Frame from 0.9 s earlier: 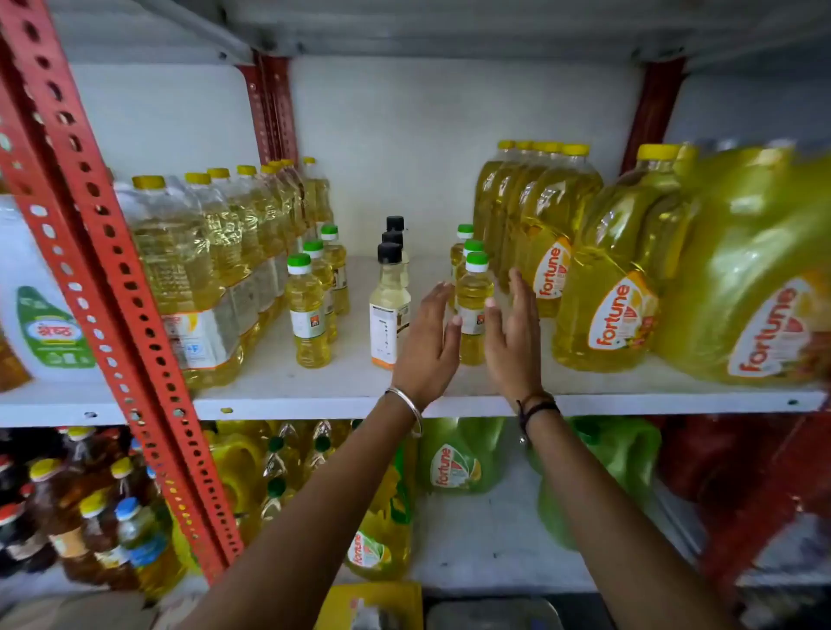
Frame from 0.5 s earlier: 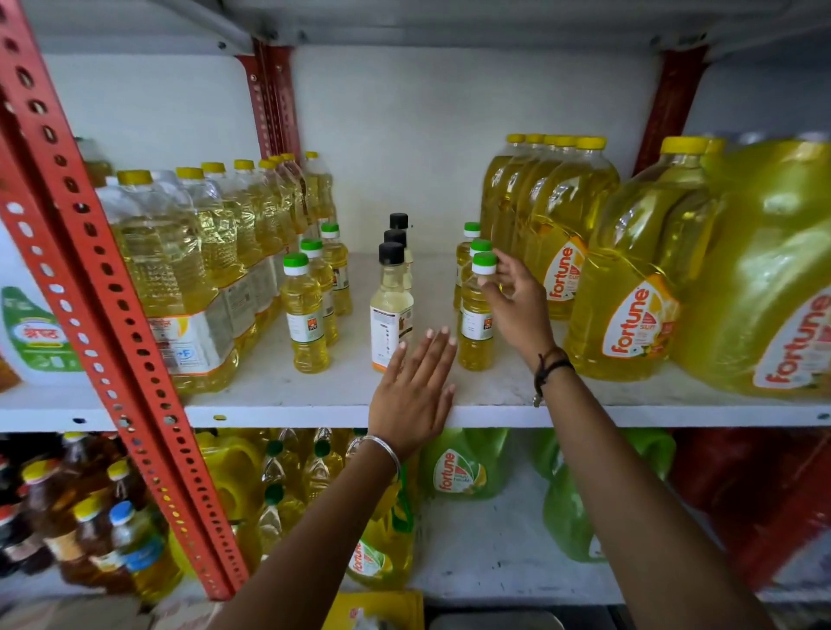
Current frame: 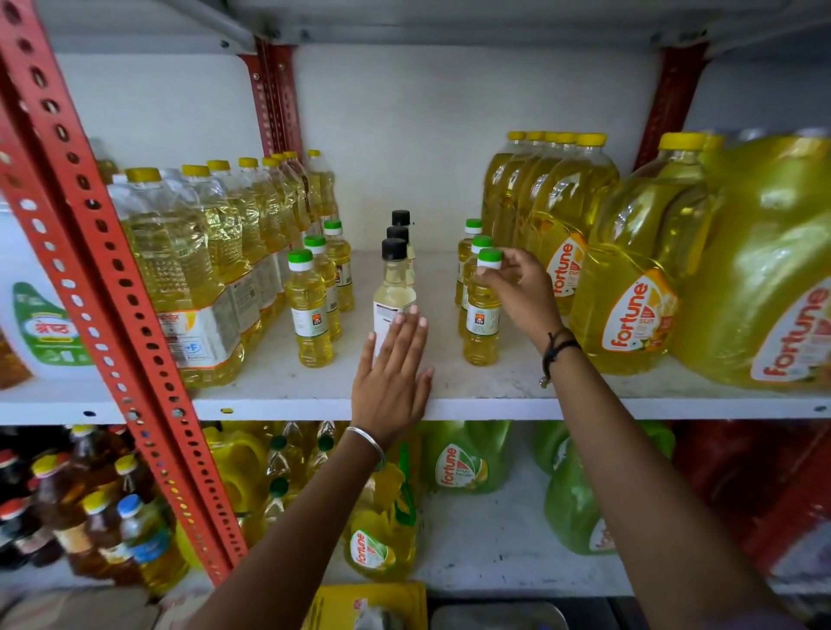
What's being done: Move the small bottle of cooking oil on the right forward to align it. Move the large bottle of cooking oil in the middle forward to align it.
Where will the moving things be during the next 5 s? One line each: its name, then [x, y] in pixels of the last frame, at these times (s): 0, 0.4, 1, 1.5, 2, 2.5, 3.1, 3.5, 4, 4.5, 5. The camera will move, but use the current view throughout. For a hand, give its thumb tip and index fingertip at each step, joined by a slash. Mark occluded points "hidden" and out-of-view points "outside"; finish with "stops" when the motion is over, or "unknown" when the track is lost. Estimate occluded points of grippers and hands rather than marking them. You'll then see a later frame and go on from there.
small green-capped oil bottle: [483, 310] [482, 310] [485, 319] [493, 332] stops
black-capped oil bottle with white label: [393, 303] [393, 303] [393, 303] [393, 303] [393, 303] [393, 303] [385, 313] [379, 314] [375, 314] [374, 320] [373, 333]
left hand: [428, 361]/[418, 314] [408, 359]/[397, 311] [410, 362]/[397, 313] [410, 362]/[398, 315] [409, 362]/[397, 315] [338, 361]/[323, 314] [310, 359]/[296, 312] stops
right hand: [479, 268]/[489, 253] [472, 270]/[492, 253] [482, 277]/[492, 266] [487, 288]/[499, 277] [486, 289]/[500, 279] [468, 262]/[492, 249] [388, 279]/[395, 262] [368, 273]/[401, 261] [368, 272]/[393, 270] [374, 283]/[385, 284] [376, 292]/[388, 291]

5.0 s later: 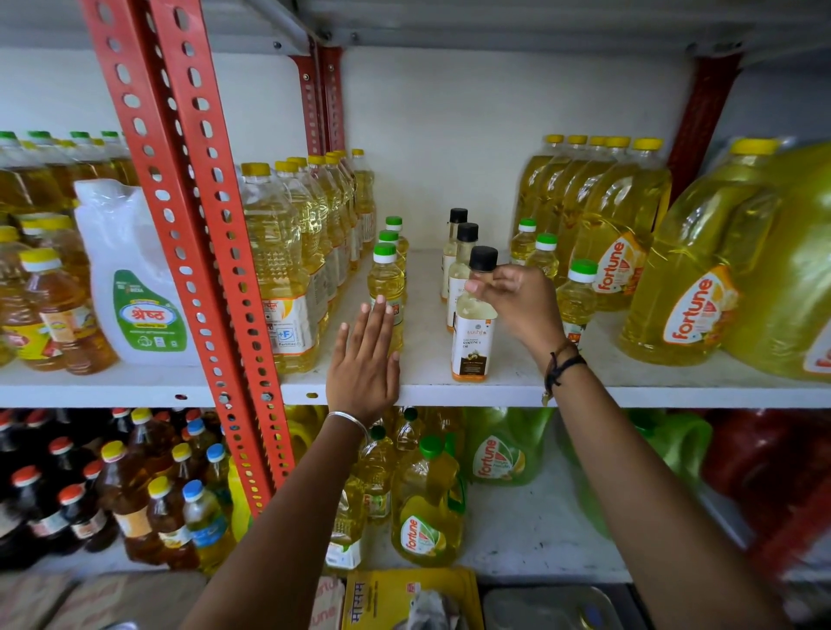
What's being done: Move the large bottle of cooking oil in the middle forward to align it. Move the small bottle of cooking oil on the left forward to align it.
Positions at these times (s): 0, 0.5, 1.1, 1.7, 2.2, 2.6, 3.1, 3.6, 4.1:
black-capped oil bottle with white label: [475, 320] [474, 320] [432, 320] stops
small green-capped oil bottle: [387, 295] [387, 295] [387, 295] [383, 303] [377, 305] [375, 306] [377, 308] [377, 322] [378, 325]
left hand: [395, 350]/[384, 304] [394, 351]/[384, 303] [341, 337]/[326, 290] [327, 333]/[308, 287] stops
right hand: [466, 283]/[473, 283] [465, 285]/[477, 284] [416, 265]/[432, 248] [378, 266]/[388, 245] [366, 264]/[376, 250] [361, 266]/[378, 252] [364, 266]/[374, 259] [365, 276]/[374, 267] [364, 275]/[378, 272]

